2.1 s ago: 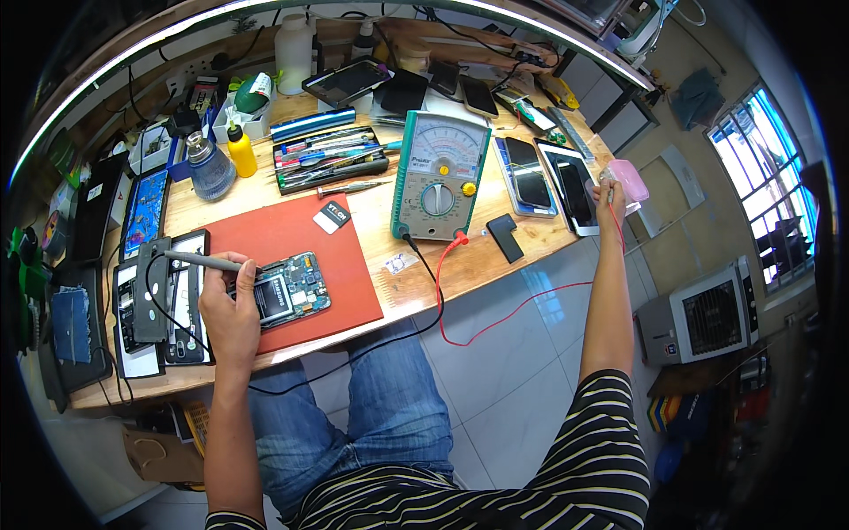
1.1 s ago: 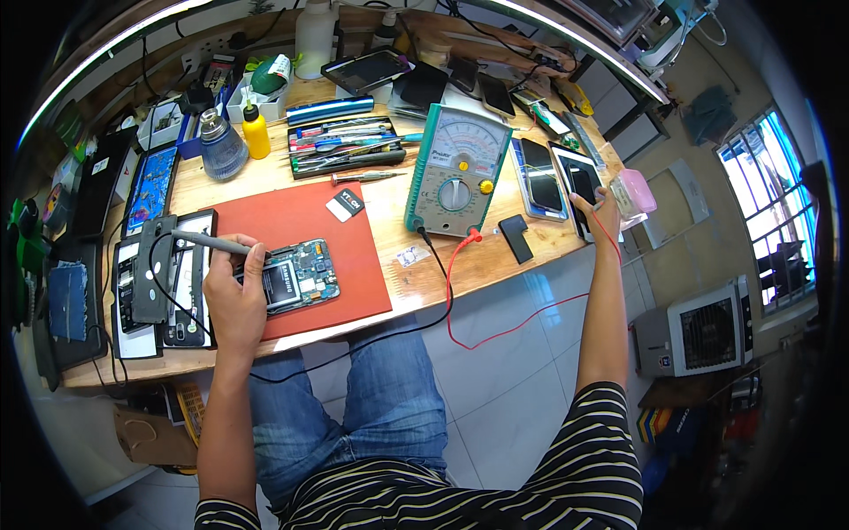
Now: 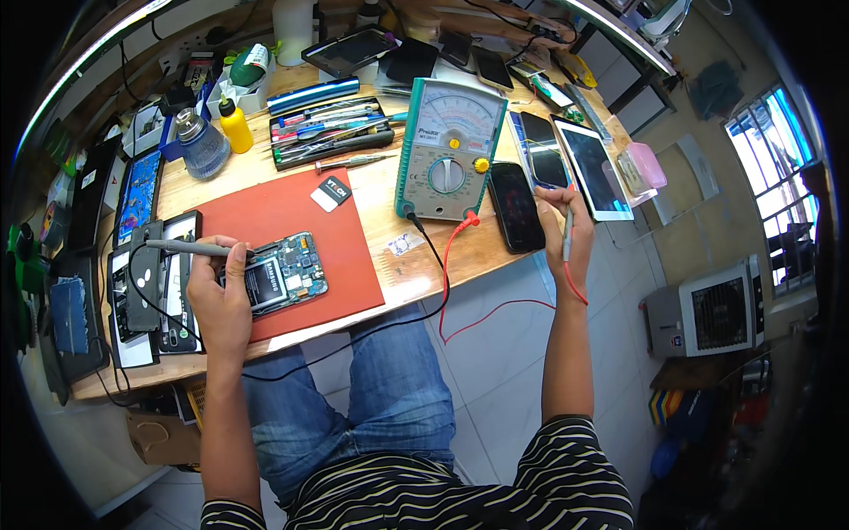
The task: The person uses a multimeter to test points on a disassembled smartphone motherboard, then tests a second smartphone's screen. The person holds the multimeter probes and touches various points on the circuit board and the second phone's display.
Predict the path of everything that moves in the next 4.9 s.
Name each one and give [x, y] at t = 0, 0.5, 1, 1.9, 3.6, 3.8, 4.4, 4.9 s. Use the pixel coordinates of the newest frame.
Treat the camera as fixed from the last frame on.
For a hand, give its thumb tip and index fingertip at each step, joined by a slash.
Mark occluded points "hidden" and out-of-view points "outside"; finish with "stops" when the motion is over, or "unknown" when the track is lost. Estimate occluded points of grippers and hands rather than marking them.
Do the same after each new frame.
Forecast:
grey multimeter probe with red lead: [568, 233] [557, 221] [569, 247] [562, 228] [594, 230] [594, 232] [581, 266] [583, 267]
grey multimeter probe with black lead: [194, 248] [187, 251] [176, 253] stops
left hand: [238, 244]/[237, 247] [227, 247]/[227, 248] [215, 250]/[213, 251] [210, 253]/[209, 250] [213, 254]/[212, 253] stops
right hand: [539, 203]/[549, 194] [535, 200]/[532, 189] [549, 230]/[542, 219] [539, 203]/[536, 196] [572, 202]/[572, 195] [570, 202]/[576, 195] [557, 248]/[555, 240] [557, 248]/[560, 240]

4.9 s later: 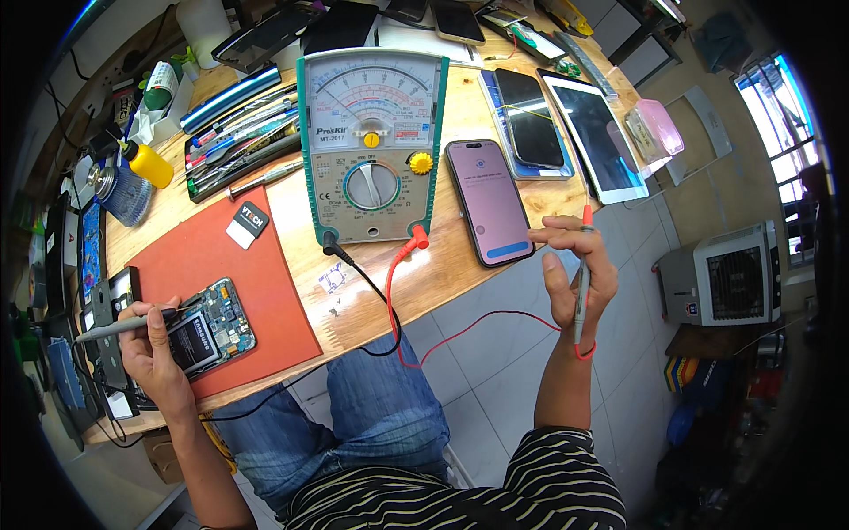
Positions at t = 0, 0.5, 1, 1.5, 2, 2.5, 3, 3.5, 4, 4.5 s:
black smartphone: [490, 203] [490, 203] [490, 203] [490, 203] [490, 203] [490, 203] [491, 202] [497, 195] [525, 184] [587, 162]
grey multimeter probe with red lead: [584, 281] [585, 276] [587, 274] [569, 267] [532, 263] [528, 257] [533, 257] [542, 264] [564, 260] [612, 236]
right hand: [549, 254]/[553, 245] [552, 250]/[560, 235] [553, 242]/[568, 229] [507, 248]/[554, 216] [466, 264]/[527, 218] [467, 254]/[523, 215] [484, 250]/[528, 218] [491, 248]/[535, 227] [514, 235]/[564, 222] [569, 206]/[615, 202]

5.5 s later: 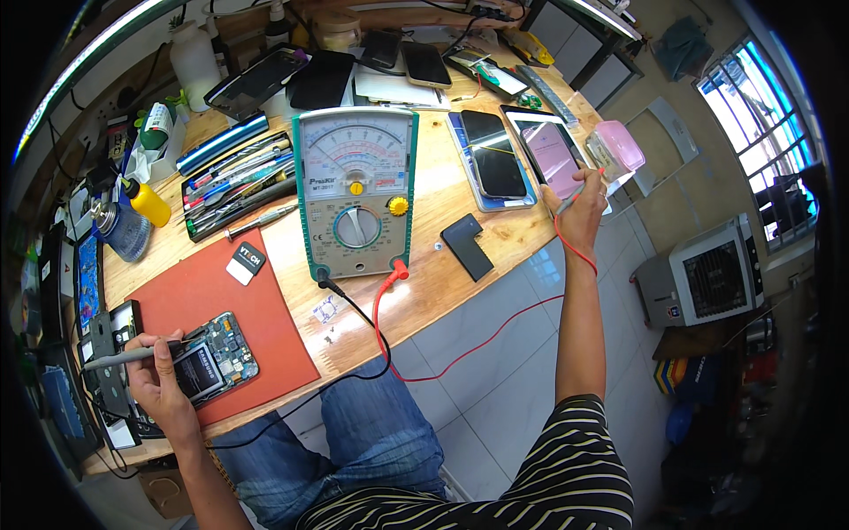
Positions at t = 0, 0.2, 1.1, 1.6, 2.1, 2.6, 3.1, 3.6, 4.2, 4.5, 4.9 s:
black smartphone: [554, 163] [555, 164] [554, 167] [556, 167] [555, 165] [457, 206] [464, 194] [487, 182] [456, 208] stops
grey multimeter probe with red lead: [574, 196] [576, 197] [595, 215] [577, 204] [584, 203] [497, 257] [506, 262] [532, 262] [500, 260] [524, 278] [543, 252]
right hand: [546, 190]/[577, 176] [545, 189]/[578, 177] [575, 197]/[596, 193] [544, 195]/[579, 187] [543, 190]/[579, 186] [452, 250]/[494, 225] [463, 247]/[504, 238] [484, 237]/[532, 236] [450, 249]/[493, 227] [487, 253]/[515, 251] [520, 235]/[525, 230]

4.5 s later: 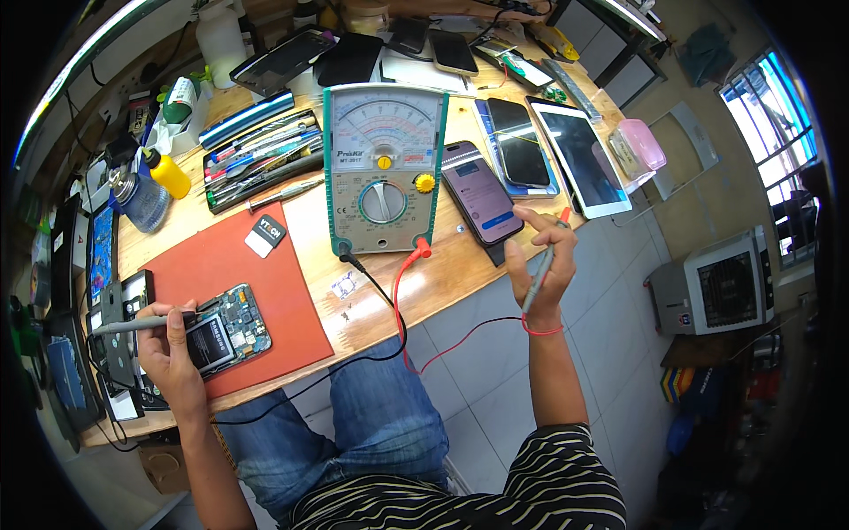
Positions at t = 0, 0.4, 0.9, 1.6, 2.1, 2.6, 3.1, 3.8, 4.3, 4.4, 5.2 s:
grey multimeter probe with red lead: [544, 266] [564, 242] [559, 241] stops
right hand: [509, 239]/[537, 239] [542, 223]/[547, 218] [535, 232]/[537, 228] [533, 235]/[534, 229] [539, 231]/[539, 224] [541, 228]/[539, 218] [541, 227]/[537, 220] [540, 228]/[534, 222] [541, 222]/[533, 220] [540, 221]/[533, 220] [535, 220]/[524, 218]

